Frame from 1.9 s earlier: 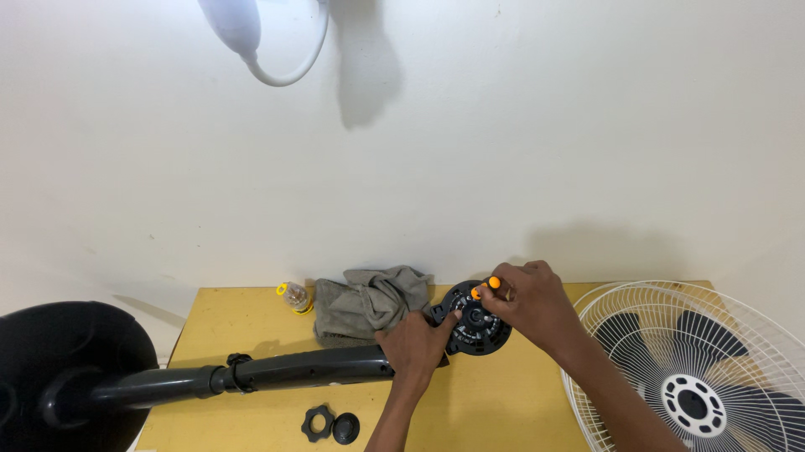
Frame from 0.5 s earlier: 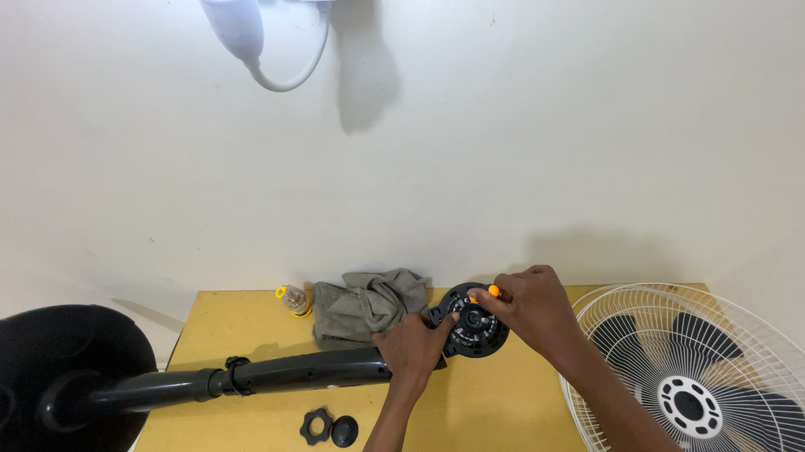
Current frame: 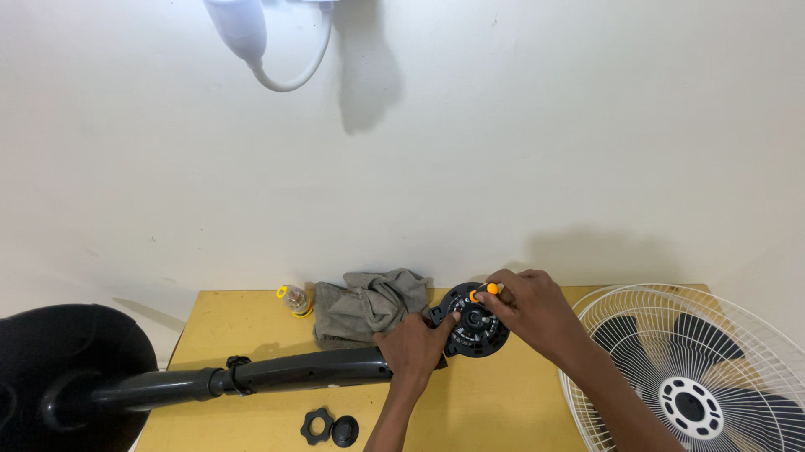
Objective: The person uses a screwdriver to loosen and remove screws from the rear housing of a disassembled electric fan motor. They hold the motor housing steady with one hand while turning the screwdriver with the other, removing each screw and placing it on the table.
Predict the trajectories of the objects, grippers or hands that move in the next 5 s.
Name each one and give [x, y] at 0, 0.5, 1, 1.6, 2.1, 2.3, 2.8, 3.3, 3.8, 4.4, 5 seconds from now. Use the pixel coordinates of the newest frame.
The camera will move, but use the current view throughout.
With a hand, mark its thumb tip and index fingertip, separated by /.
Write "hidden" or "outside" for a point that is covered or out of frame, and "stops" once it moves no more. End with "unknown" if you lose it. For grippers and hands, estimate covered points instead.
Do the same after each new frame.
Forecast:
orange and black screwdriver: [483, 293] [484, 295] [486, 292] [500, 284] hidden hidden hidden hidden [526, 276] [495, 290] [493, 286]
right hand: [480, 297]/[491, 290] [496, 302]/[473, 275] [480, 300]/[480, 281] [478, 306]/[477, 299] [472, 314]/[480, 291] [474, 313]/[482, 296] [475, 313]/[481, 295] [475, 310]/[478, 291] [509, 280]/[511, 255] [487, 297]/[491, 280] [485, 293]/[488, 276]

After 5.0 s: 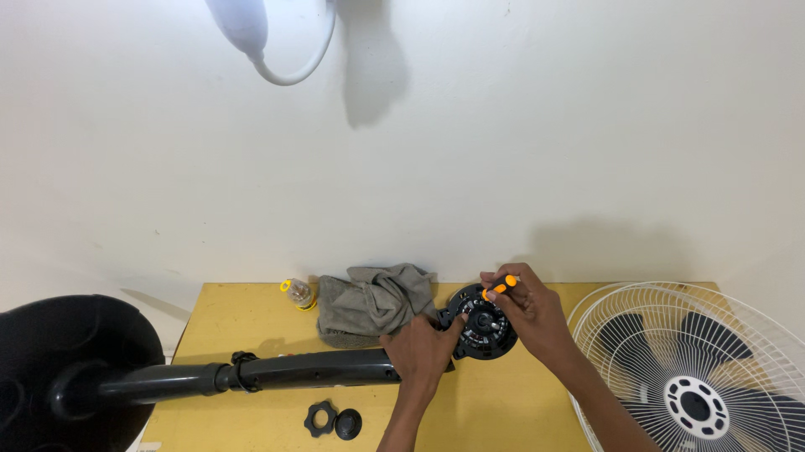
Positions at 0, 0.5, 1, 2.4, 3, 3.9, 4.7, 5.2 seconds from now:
orange and black screwdriver: [499, 288] [490, 292] stops
right hand: [492, 294]/[495, 277] [481, 301]/[490, 284] [486, 299]/[477, 256] [474, 291]/[507, 290] [473, 292]/[501, 291] [482, 289]/[494, 281] [472, 302]/[497, 289] [478, 308]/[481, 296]

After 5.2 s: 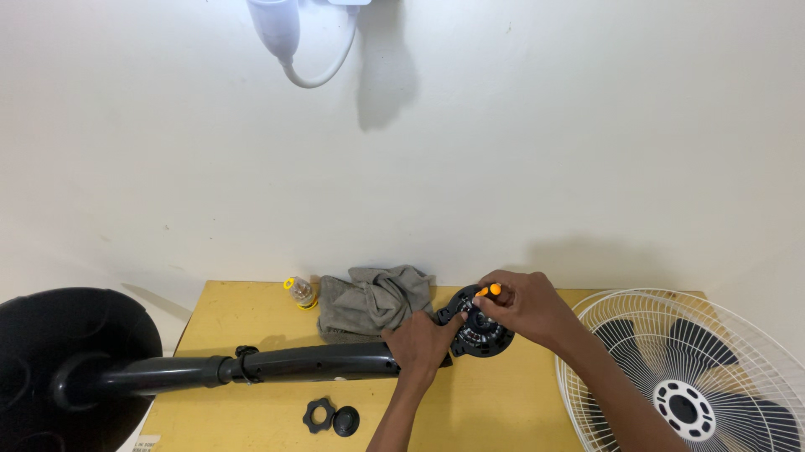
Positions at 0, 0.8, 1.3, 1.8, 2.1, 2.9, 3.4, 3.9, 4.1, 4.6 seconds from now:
right hand: [480, 303]/[482, 292] [484, 296]/[499, 295] [480, 298]/[481, 285] [483, 287]/[497, 279] [481, 297]/[484, 289] [486, 292]/[492, 286] [478, 290]/[491, 286] [479, 287]/[506, 298] [482, 291]/[505, 298] [489, 304]/[488, 294]

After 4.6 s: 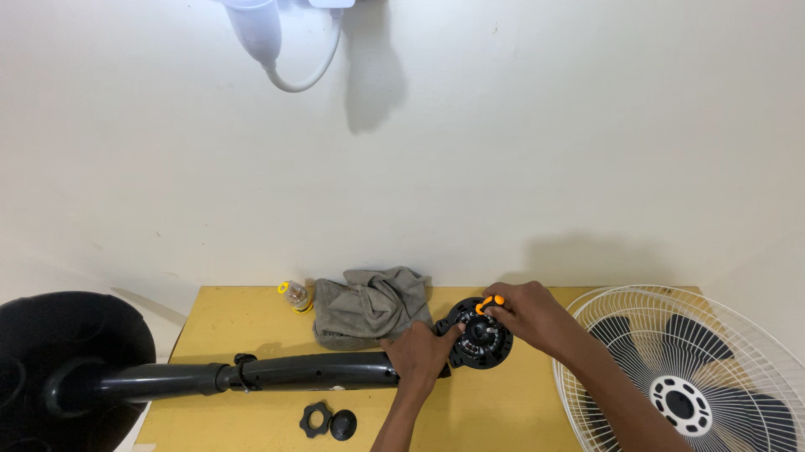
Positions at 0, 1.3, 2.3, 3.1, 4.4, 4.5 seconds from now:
left hand: [464, 331]/[434, 353] [469, 373]/[454, 319] [469, 367]/[458, 319] [467, 372]/[454, 322] stops

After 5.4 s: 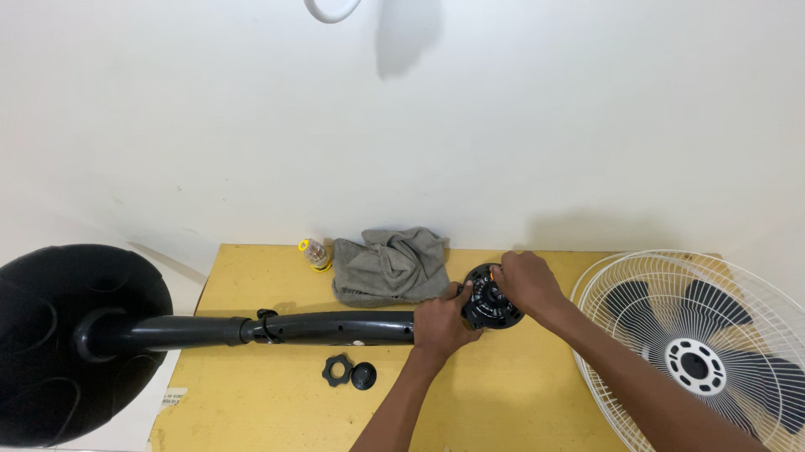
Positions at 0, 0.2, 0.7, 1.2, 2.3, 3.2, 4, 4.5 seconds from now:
orange and black screwdriver: [496, 272] [495, 272] [495, 272] [494, 271] [505, 270] [533, 303] [546, 317] [541, 314]
left hand: [481, 333]/[469, 285] [480, 331]/[469, 284] [478, 333]/[469, 285] [480, 336]/[470, 287] [482, 336]/[471, 285] [449, 340]/[439, 325] [447, 341]/[447, 287] [448, 338]/[447, 283]
right hand: [491, 266]/[511, 274] [491, 263]/[507, 269] [496, 260]/[507, 262] [491, 268]/[498, 262] [497, 263]/[510, 262] [509, 298]/[528, 317] [520, 309]/[540, 329] [518, 306]/[536, 328]

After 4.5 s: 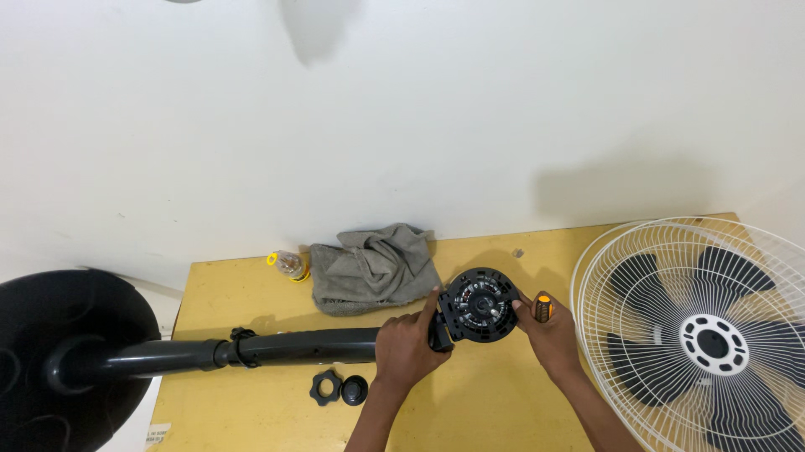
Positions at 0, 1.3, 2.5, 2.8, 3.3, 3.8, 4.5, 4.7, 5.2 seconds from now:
orange and black screwdriver: [542, 308] [534, 320] [535, 321] [536, 322] [462, 387] [407, 387] [442, 380] [482, 364] [540, 304]
black pedestal fan stand with motor housing: [292, 348] [288, 347] [285, 346] [283, 347] [278, 345] stops
small metal screw: hidden hidden hidden hidden [389, 398] [394, 397] [420, 390] [458, 378] [508, 305]
right hand: [516, 301]/[538, 323] [509, 308]/[527, 336] [509, 311]/[528, 338] [510, 313]/[530, 339] [447, 384]/[452, 383] [397, 393]/[398, 391] [427, 383]/[429, 386] [466, 371]/[466, 370] [515, 304]/[516, 300]

